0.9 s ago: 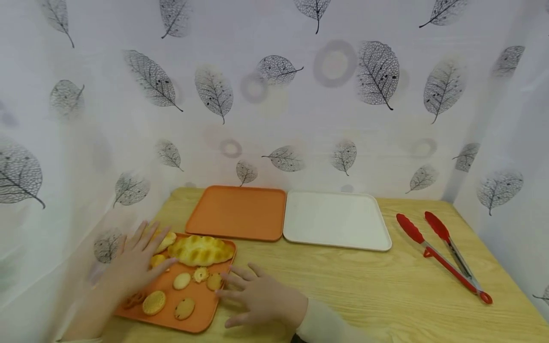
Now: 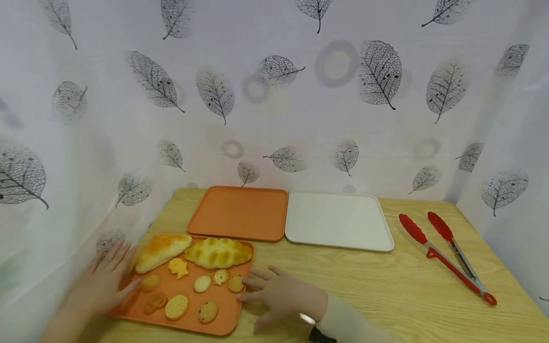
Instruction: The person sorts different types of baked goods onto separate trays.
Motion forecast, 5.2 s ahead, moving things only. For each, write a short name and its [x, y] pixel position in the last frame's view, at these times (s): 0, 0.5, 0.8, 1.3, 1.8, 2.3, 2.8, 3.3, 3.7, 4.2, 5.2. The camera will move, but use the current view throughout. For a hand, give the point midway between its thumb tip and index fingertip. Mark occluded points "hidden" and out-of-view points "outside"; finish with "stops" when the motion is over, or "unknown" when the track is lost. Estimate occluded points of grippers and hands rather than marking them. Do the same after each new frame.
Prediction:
orange serving tray: [184, 285] [208, 290] [223, 291] [252, 292] [285, 293] [309, 293] stops
red and steel tongs: [448, 258] [448, 258] [448, 258] [448, 258] [448, 258] [448, 258] [448, 258] [448, 258] [444, 244] [447, 248] [450, 244]
long ridged croissant bread: [218, 252] [240, 256] [255, 258] [281, 262] [308, 263] [328, 260] stops
triangular golden bread: [160, 250] [180, 255] [195, 257] [221, 259] [248, 260] [269, 259] stops
fish-shaped cookie: [178, 267] [200, 272] [215, 274] [242, 278] [271, 280] [293, 277] stops
round scalloped cookie: [220, 276] [244, 281] [261, 284] [289, 288] [319, 290] [341, 286] stops
left hand: [138, 262] [151, 278] [165, 282] [195, 287] [223, 290] [245, 289] [249, 288] unknown
right hand: [243, 316] [273, 321] [291, 323] [324, 324] [357, 326] [380, 319] [390, 290] [419, 241] [440, 240] [448, 251] [452, 255]

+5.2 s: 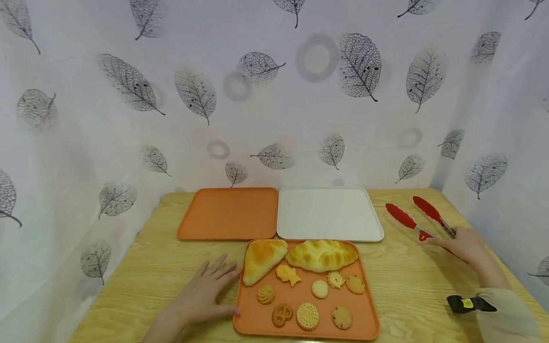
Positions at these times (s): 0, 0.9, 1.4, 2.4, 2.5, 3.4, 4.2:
red and steel tongs: [433, 232] [404, 226] [375, 246] [374, 253] [374, 253] [378, 237] [327, 205]
long ridged croissant bread: [322, 254] [322, 254] [322, 254] [321, 254] [321, 253] [322, 233] [284, 204]
right hand: [438, 241] [408, 229] [380, 251] [374, 258] [375, 258] [382, 242] [336, 209]

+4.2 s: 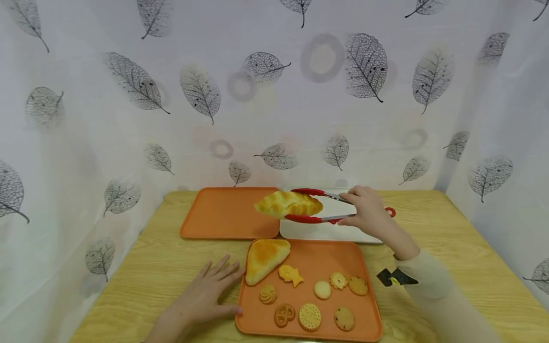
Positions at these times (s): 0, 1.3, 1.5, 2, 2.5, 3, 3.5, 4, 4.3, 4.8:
red and steel tongs: [334, 207] [281, 196] [280, 196] [280, 195] [286, 196] [304, 219] [309, 241] [308, 249] stops
long ridged croissant bread: [288, 204] [250, 199] [249, 197] stops
right hand: [340, 210] [282, 198] [281, 198] [281, 197] [290, 198] [308, 220] [315, 241] [313, 248] stops

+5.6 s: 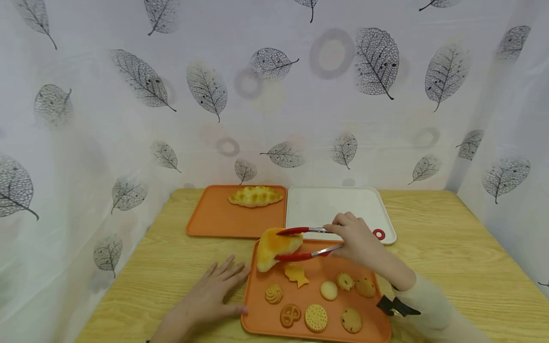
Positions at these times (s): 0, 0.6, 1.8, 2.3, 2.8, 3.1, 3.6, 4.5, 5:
red and steel tongs: [320, 241] [319, 221] [251, 210] [247, 209] [244, 208] [252, 207] [287, 212] [340, 246] [343, 270]
triangular golden bread: [276, 246] [274, 222] [222, 214] [219, 214] stops
right hand: [326, 243] [324, 224] [257, 213] unknown

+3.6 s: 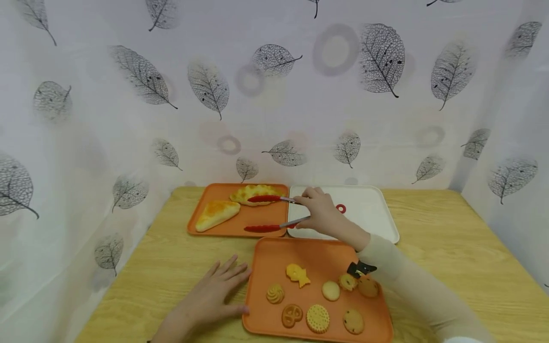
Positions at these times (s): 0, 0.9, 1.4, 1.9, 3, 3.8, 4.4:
red and steel tongs: [289, 212] [343, 247] [346, 271] [344, 274] [341, 266] [361, 230] [380, 200]
fish-shaped cookie: [298, 274] [298, 274] [298, 274] [298, 274] [298, 269] [318, 224] [336, 187]
right hand: [293, 215] [349, 251] [350, 273] [348, 278] [346, 270] [368, 235] [388, 205]

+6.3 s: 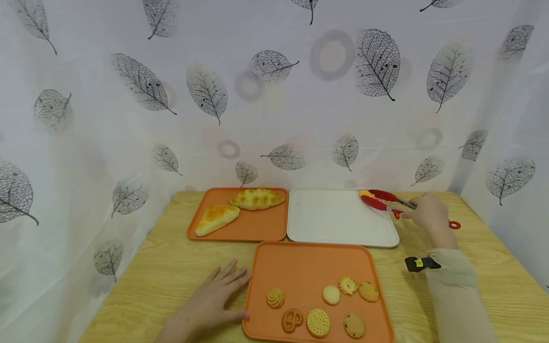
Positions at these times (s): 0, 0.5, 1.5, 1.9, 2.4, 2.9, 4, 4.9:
red and steel tongs: [400, 206] [400, 203] [404, 222] [401, 242] [395, 268] [397, 280] [394, 260] [414, 230]
round scalloped cookie: [347, 286] [347, 286] [347, 286] [347, 286] [347, 286] [347, 285] [344, 261] [369, 224]
right hand: [405, 211] [406, 207] [412, 228] [409, 248] [403, 273] [404, 283] [402, 263] [426, 236]

